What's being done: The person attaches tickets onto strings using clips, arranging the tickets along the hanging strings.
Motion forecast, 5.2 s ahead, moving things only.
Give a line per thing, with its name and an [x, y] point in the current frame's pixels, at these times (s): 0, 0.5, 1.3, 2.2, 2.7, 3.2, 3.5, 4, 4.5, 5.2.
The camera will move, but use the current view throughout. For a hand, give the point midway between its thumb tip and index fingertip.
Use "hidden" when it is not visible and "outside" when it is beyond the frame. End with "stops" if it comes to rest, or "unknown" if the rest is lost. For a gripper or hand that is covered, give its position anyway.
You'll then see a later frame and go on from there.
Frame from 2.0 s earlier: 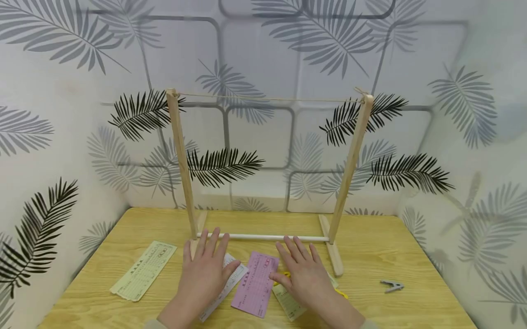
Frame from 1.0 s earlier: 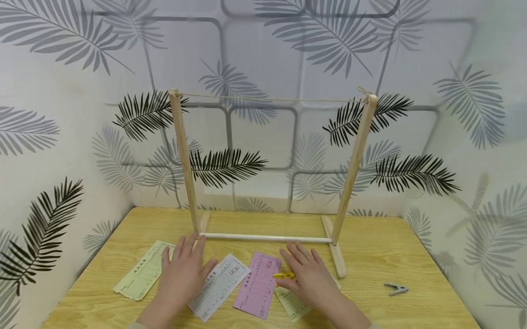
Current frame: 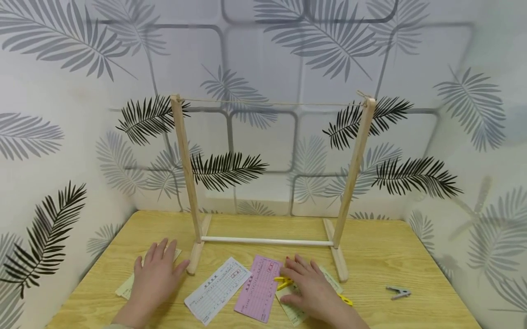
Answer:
pale yellow ticket: [132, 282] [166, 257] [161, 260] [159, 264] [153, 275] [154, 274] [156, 273] [164, 261] [177, 253] [188, 242]
left hand: [190, 244] [180, 244] [167, 249] [164, 259] [162, 262] [157, 259] [156, 260] [164, 249] [180, 244] [196, 233]
right hand: [280, 276] [279, 278] [280, 278] [280, 277] [281, 278] [280, 269] [284, 266] [296, 259] stops

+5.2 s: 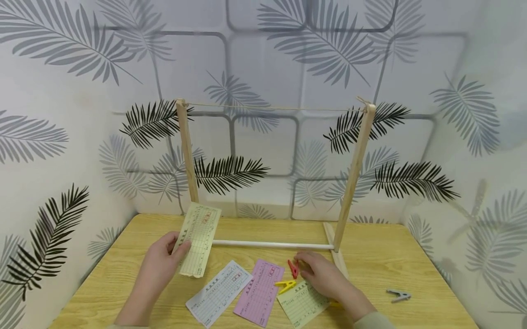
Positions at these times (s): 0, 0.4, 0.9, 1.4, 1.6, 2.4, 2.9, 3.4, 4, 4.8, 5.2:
pale yellow ticket: [197, 240] [206, 235] [214, 233] [216, 224] [217, 223] [213, 211] [211, 199] [210, 190] [212, 180] [212, 170] [215, 165]
red clip: [293, 269] [294, 269] [295, 268] [295, 269] [295, 269] [291, 251] [283, 215] [275, 178] [260, 140] [239, 108] [233, 102]
left hand: [198, 235] [206, 230] [213, 227] [216, 220] [217, 219] [213, 208] [209, 198] [206, 189] [208, 181] [208, 172] [211, 167]
right hand: [296, 258] [297, 261] [297, 258] [296, 260] [298, 261] [293, 239] [287, 207] [279, 173] [265, 137] [243, 104] [236, 99]

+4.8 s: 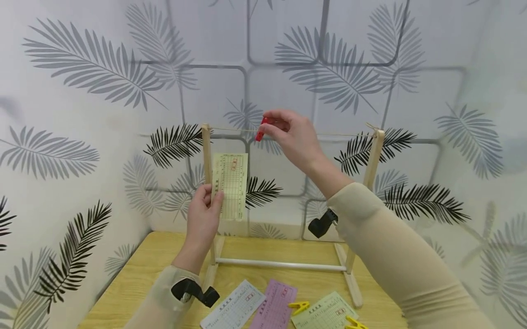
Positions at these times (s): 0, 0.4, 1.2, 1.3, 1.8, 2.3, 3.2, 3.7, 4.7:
pale yellow ticket: [230, 186] [233, 182] [234, 177] [234, 176] [234, 173] stops
red clip: [262, 130] [256, 125] [242, 119] [241, 119] [236, 123] [234, 125] [233, 133] stops
left hand: [226, 189] [229, 184] [231, 179] [230, 179] [228, 175] [228, 174] [228, 174] [228, 173] [223, 173]
right hand: [262, 126] [256, 122] [242, 116] [241, 116] [236, 118] [233, 119] [232, 125] stops

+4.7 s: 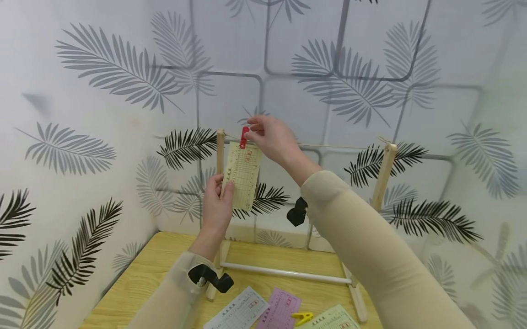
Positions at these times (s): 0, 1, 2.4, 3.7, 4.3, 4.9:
left hand: [234, 177] [226, 189] [233, 236] [240, 271] [241, 285] [243, 290]
right hand: [249, 132] [273, 150] [302, 242] [306, 289] [305, 300] [305, 302]

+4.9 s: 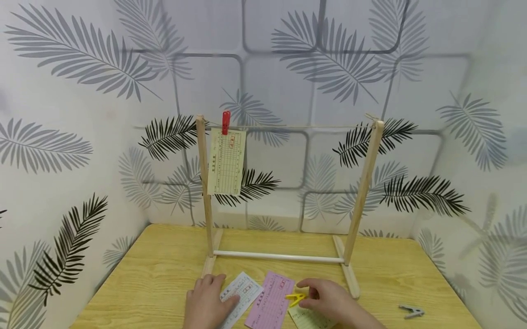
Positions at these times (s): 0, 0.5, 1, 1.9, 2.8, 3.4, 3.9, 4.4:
white ticket: [239, 298] [238, 298] [238, 298] [235, 297] [231, 294] [234, 290] [236, 288] [237, 286]
left hand: [236, 277] [235, 281] [234, 288] [234, 286] [230, 278] [231, 272] [232, 271] [233, 268]

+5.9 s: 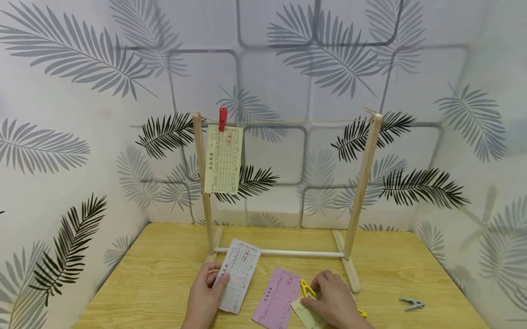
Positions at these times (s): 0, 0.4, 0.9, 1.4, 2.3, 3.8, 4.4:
white ticket: [237, 276] [237, 276] [234, 266] [238, 250] [244, 221] [250, 186] [258, 175]
yellow clip: [306, 289] [307, 287] [307, 279] [309, 259] [307, 201] [278, 118] [270, 112]
left hand: [232, 262] [231, 262] [229, 256] [233, 241] [238, 216] [244, 182] [250, 172]
right hand: [305, 285] [307, 281] [309, 272] [309, 250] [308, 196] [280, 117] [270, 110]

